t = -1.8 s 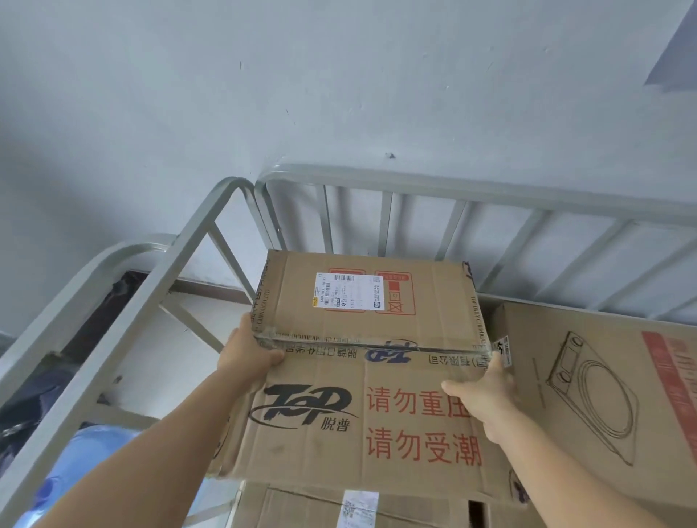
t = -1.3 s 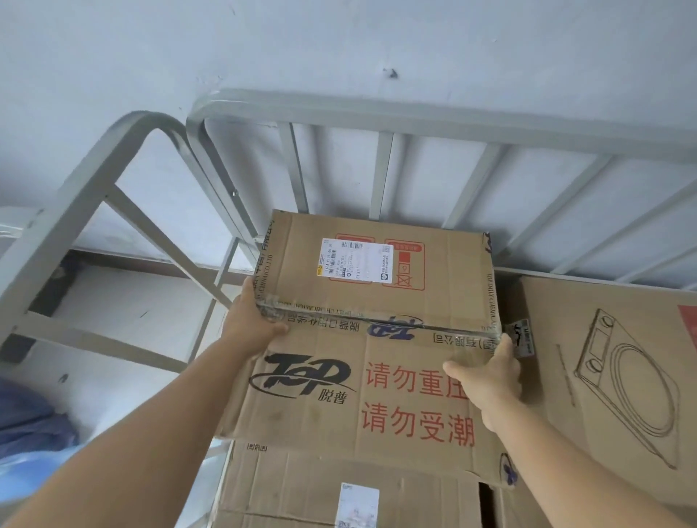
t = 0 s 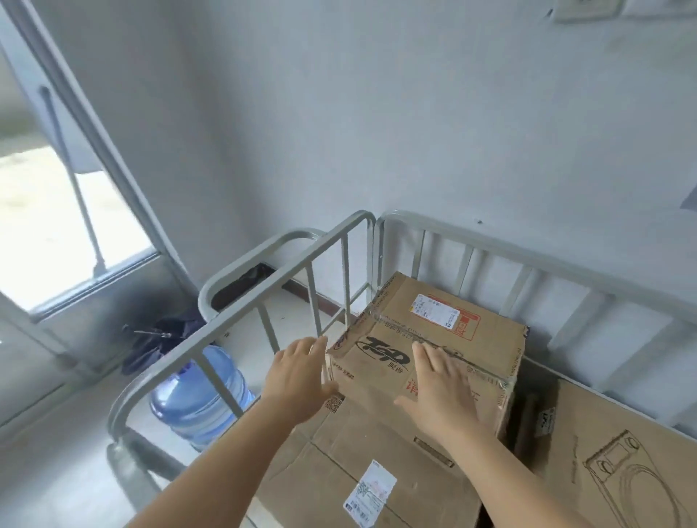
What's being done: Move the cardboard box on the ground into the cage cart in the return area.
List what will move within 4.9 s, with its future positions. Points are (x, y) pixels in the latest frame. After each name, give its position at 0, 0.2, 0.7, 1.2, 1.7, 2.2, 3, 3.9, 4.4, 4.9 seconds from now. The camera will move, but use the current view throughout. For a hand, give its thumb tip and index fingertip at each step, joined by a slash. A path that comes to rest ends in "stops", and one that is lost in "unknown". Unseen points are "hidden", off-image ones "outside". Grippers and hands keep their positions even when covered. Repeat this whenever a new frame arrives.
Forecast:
left hand: (340, 375)/(327, 327) (289, 409)/(263, 354) outside unknown
right hand: (393, 386)/(419, 331) (346, 410)/(369, 338) outside/(4, 524) unknown

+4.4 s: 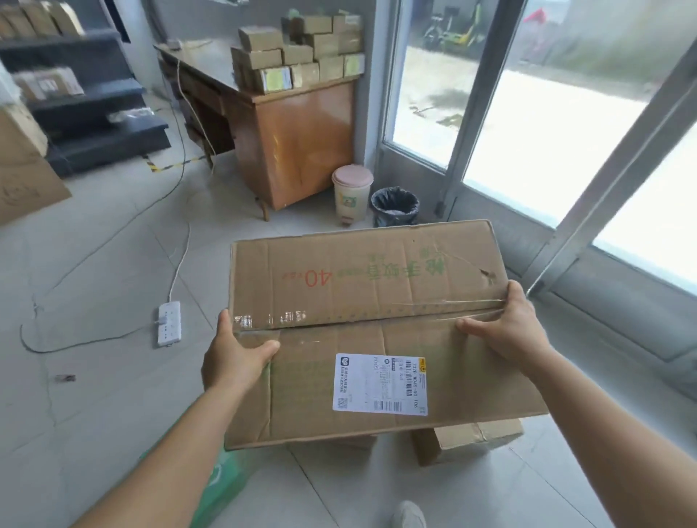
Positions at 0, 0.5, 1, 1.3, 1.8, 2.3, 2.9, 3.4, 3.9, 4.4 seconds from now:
long cardboard box with red 40 and green text: (376, 329) (579, 364) hidden hidden hidden hidden hidden hidden outside outside
left hand: (275, 338)/(222, 306) (420, 312)/(379, 266) outside unknown
right hand: (457, 324)/(494, 297) outside unknown

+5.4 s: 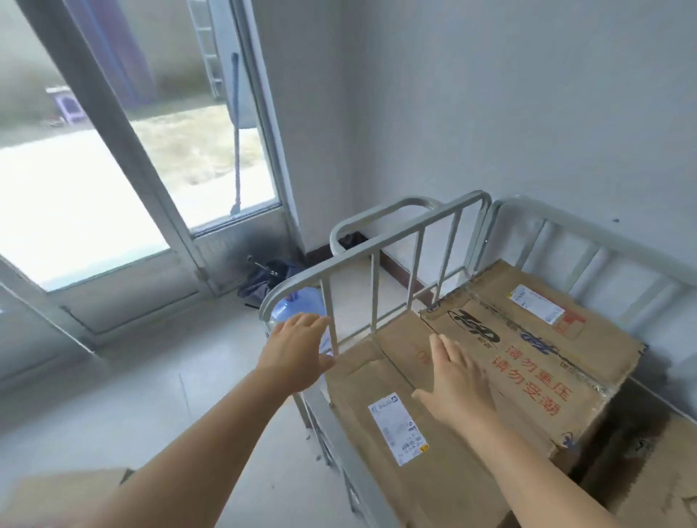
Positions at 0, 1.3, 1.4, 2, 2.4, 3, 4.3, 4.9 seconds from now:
left hand: (339, 351)/(332, 311) outside outside outside outside outside outside outside
right hand: (409, 380)/(435, 323) outside outside outside/(9, 479) outside/(85, 489) outside/(126, 500) (4, 453)/(73, 402) outside/(24, 395)

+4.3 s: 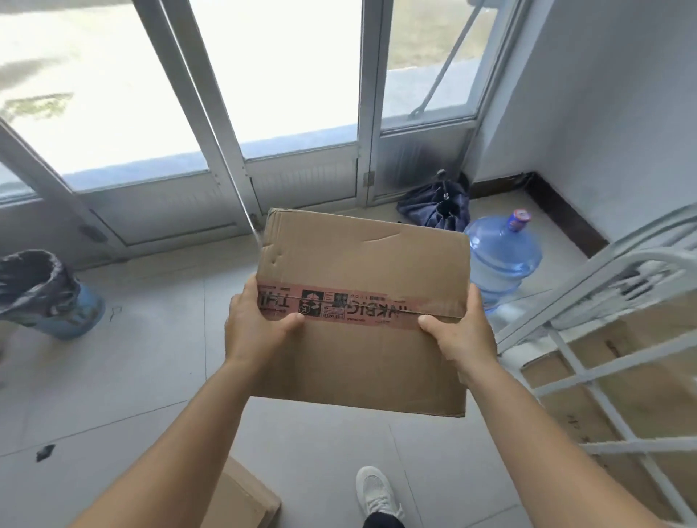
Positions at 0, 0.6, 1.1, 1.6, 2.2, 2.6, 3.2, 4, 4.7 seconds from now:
cardboard box with red printed tape: (363, 311) outside hidden hidden hidden outside outside outside hidden
left hand: (303, 315)/(274, 278) outside/(587, 101) unknown
right hand: (416, 316)/(456, 282) outside unknown

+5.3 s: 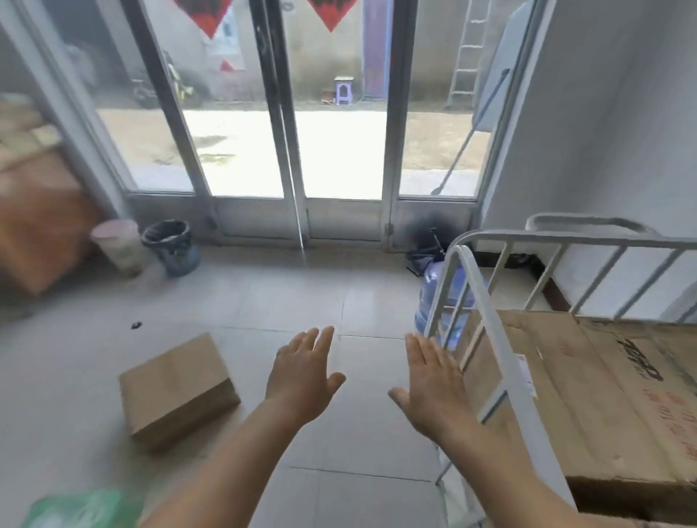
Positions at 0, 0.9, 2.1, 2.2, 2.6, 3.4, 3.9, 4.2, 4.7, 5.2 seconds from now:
plain brown cardboard box: (178, 390) (178, 390) (178, 390) (178, 390) (183, 384) (176, 364) (157, 296) (159, 265) (224, 204) (355, 178)
left hand: (344, 364)/(330, 317) (46, 447)/(16, 430) (130, 377)/(109, 377) (135, 384)/(114, 385) (147, 396)/(117, 399) (136, 382)/(104, 384) (111, 312)/(75, 306) (110, 276)/(75, 264) (178, 207)/(155, 175) (297, 177)/(276, 129)
right hand: (387, 376)/(412, 324) (145, 390)/(165, 344) (194, 349)/(209, 332) (197, 356)/(213, 339) (205, 374)/(222, 356) (200, 352)/(214, 335) (190, 289)/(208, 272) (201, 265)/(221, 246) (276, 226)/(322, 200) (428, 226)/(519, 197)

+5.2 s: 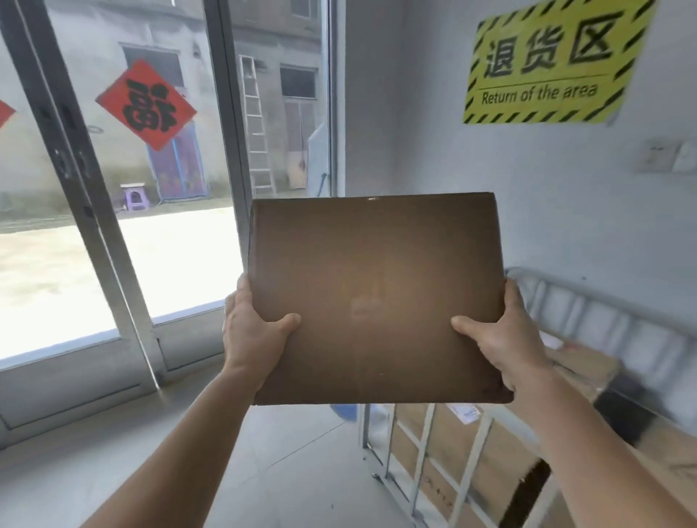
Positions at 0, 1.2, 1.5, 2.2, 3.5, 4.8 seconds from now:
plain brown cardboard box: (378, 299) outside outside outside outside hidden
left hand: (296, 316)/(244, 273) (693, 334)/(651, 291) outside/(681, 317) outside/(664, 379) (670, 397)/(648, 366) outside
right hand: (451, 318)/(495, 278) outside outside outside outside outside

